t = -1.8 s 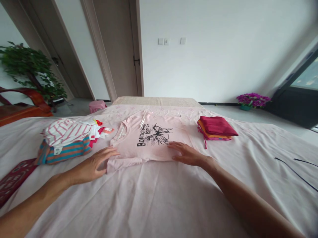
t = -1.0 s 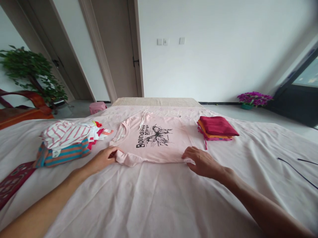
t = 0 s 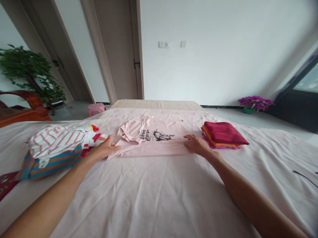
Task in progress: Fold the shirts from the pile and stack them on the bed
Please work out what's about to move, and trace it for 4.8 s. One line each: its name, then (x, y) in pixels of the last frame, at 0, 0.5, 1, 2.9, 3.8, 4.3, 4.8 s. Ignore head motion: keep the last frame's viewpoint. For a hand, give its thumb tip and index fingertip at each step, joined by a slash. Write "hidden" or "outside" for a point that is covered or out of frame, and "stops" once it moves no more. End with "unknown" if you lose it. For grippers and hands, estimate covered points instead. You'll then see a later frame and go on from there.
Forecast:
pale pink T-shirt with black print: (156, 139) (156, 138) (156, 138) (153, 145) (151, 144) stops
right hand: (186, 143)/(185, 138) (187, 140)/(187, 137) (192, 139)/(191, 136) (146, 139)/(146, 137) (142, 144)/(134, 139) (144, 149)/(136, 148) (144, 151)/(139, 155)

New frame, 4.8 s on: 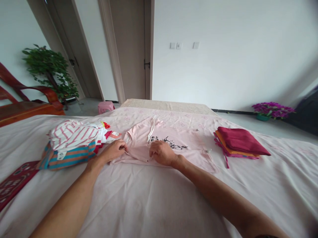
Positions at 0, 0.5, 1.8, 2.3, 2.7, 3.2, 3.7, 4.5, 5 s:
pale pink T-shirt with black print: (160, 145) (160, 145) (161, 148) (161, 148) (164, 146) (166, 146) (170, 171) (170, 167) (170, 167)
left hand: (122, 150)/(126, 151) (131, 151)/(134, 153) unknown
right hand: (155, 152)/(150, 156) (156, 146)/(155, 145) (144, 160)/(142, 160) (144, 163)/(143, 161) (161, 168)/(158, 154) (210, 164)/(200, 163) (214, 189)/(202, 173) (197, 171)/(194, 158) (200, 158)/(195, 154)

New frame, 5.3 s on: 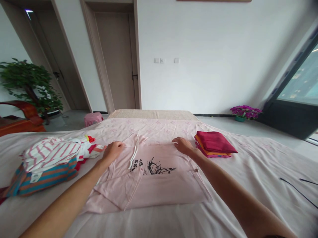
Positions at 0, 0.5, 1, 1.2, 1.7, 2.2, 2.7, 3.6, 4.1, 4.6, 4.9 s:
pale pink T-shirt with black print: (151, 174) (152, 173) (150, 172) (150, 173) (149, 180) (148, 182) (145, 181) (141, 181) (143, 182) stops
left hand: (125, 146)/(124, 148) (155, 161)/(155, 160) (124, 145)/(120, 142) (123, 148)/(123, 147) (108, 174)/(109, 172) (112, 169)/(107, 173) (114, 172)/(114, 168) (112, 175)/(116, 171) (115, 179)/(118, 172) (113, 175)/(118, 170) (111, 176)/(117, 171)
right hand: (176, 144)/(173, 142) (172, 145)/(170, 144) (175, 145)/(172, 144) (178, 144)/(175, 144) (188, 161)/(182, 160) (185, 159)/(187, 164) (138, 150)/(139, 148) (138, 152)/(136, 146) (139, 164)/(140, 156) (147, 169)/(145, 161) (141, 168)/(139, 157)

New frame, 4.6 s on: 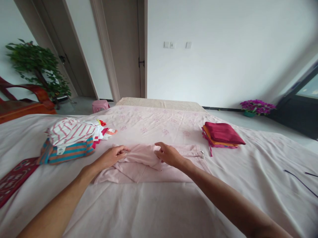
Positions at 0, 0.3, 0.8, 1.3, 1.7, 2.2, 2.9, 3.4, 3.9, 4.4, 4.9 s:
left hand: (127, 155)/(130, 151) (125, 155)/(130, 152) (126, 154)/(130, 150) (126, 155)/(130, 150) (126, 154)/(130, 149) (126, 152)/(128, 151) (126, 157)/(126, 155) (126, 164)/(128, 157) (134, 150)/(132, 153) (153, 163)/(152, 150) (129, 162)/(128, 151)
right hand: (157, 152)/(155, 146) (152, 151)/(149, 142) (173, 157)/(167, 156) (171, 152)/(165, 152) (146, 148)/(145, 139) (152, 160)/(155, 146) (153, 167)/(149, 152) (186, 158)/(178, 153) (192, 152)/(186, 149) (182, 158)/(182, 147) (195, 157)/(192, 150)

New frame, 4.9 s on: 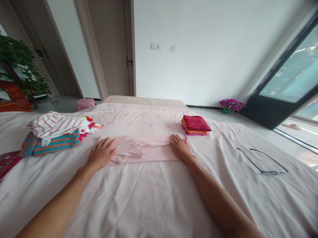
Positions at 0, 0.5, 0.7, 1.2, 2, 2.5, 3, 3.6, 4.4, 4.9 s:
left hand: (116, 149)/(115, 141) (115, 149)/(115, 141) (118, 149)/(122, 140) (123, 152)/(127, 146) (111, 148)/(116, 144) (108, 143)/(112, 140) (110, 151)/(110, 154) (126, 144)/(130, 139) (118, 136)/(116, 137) (121, 141)/(126, 137)
right hand: (172, 141)/(171, 137) (182, 139)/(181, 136) (181, 138)/(181, 136) (180, 144)/(176, 139) (177, 141)/(174, 140) (176, 140)/(173, 140) (177, 144)/(175, 147) (161, 145)/(158, 140) (174, 135)/(174, 136) (169, 140)/(165, 136)

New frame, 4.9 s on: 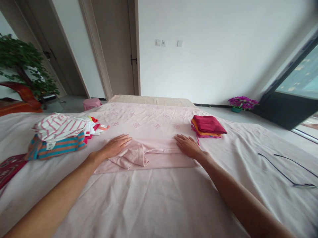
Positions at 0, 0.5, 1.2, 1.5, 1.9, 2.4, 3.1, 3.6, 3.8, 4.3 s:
pale pink T-shirt with black print: (150, 154) (148, 156) (146, 153) (144, 149) (143, 149) (145, 153) (146, 154) (148, 154) stops
left hand: (127, 144)/(133, 140) (116, 154)/(114, 154) (119, 130)/(121, 130) (122, 133)/(123, 125) (116, 128)/(118, 128) (109, 145)/(114, 144) (109, 162)/(116, 156) (105, 156)/(112, 156) (107, 160)/(114, 158) (116, 150)/(117, 148)
right hand: (179, 143)/(175, 138) (147, 155)/(152, 162) (139, 150)/(138, 136) (145, 130)/(143, 129) (145, 128)/(143, 127) (147, 143)/(142, 143) (165, 155)/(153, 144) (189, 144)/(183, 145) (197, 152)/(185, 149) (149, 144)/(148, 141)

